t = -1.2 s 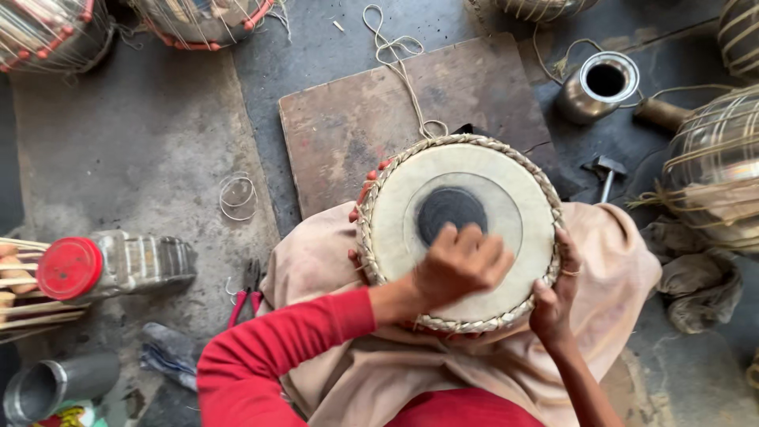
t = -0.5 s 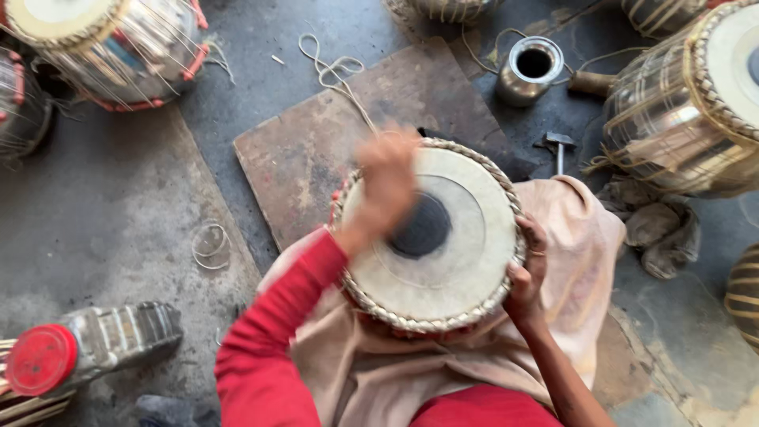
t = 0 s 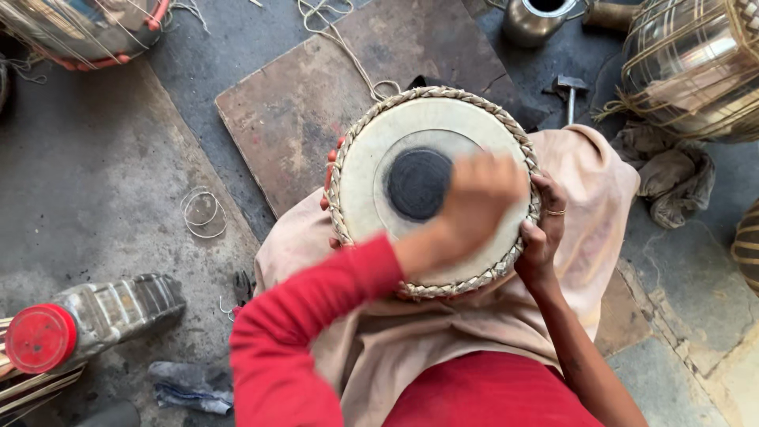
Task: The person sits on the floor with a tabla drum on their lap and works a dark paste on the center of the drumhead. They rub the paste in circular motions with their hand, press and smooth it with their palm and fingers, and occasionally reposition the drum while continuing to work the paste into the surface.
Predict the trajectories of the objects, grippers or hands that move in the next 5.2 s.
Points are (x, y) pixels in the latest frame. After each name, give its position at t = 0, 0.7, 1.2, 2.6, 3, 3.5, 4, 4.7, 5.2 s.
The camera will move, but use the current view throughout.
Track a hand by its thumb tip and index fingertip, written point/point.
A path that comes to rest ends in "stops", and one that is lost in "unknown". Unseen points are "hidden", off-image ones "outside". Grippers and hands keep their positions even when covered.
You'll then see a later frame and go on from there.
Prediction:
left hand: (491, 138)/(490, 144) (425, 74)/(428, 81) (432, 135)/(431, 150) (383, 132)/(380, 145) (416, 170)/(414, 188) (389, 128)/(385, 139) (399, 126)/(383, 137) (430, 182)/(426, 190) (435, 189)/(429, 203)
right hand: (529, 220)/(540, 173) (529, 217)/(548, 170) (522, 219)/(538, 192) (526, 221)/(550, 178) (527, 218)/(549, 176) (534, 221)/(556, 184) stops

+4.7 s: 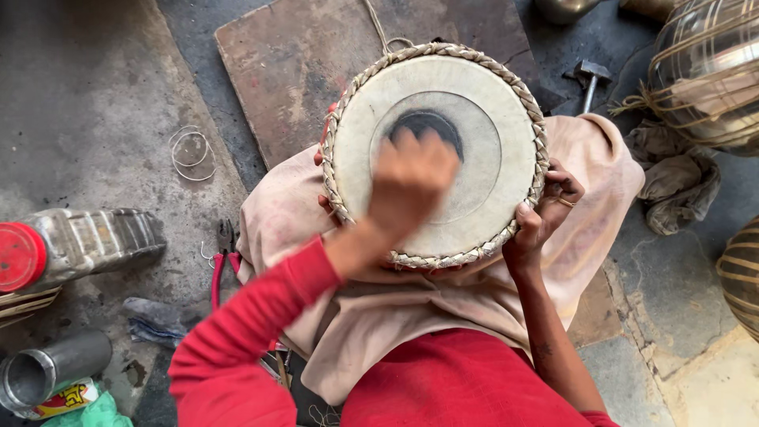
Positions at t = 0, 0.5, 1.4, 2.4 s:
left hand: (430, 155)/(425, 163) (434, 163)/(426, 176) (438, 154)/(430, 157) (447, 130)/(440, 134)
right hand: (524, 208)/(555, 173) (528, 211)/(556, 175) (533, 209)/(533, 184) (530, 204)/(558, 168)

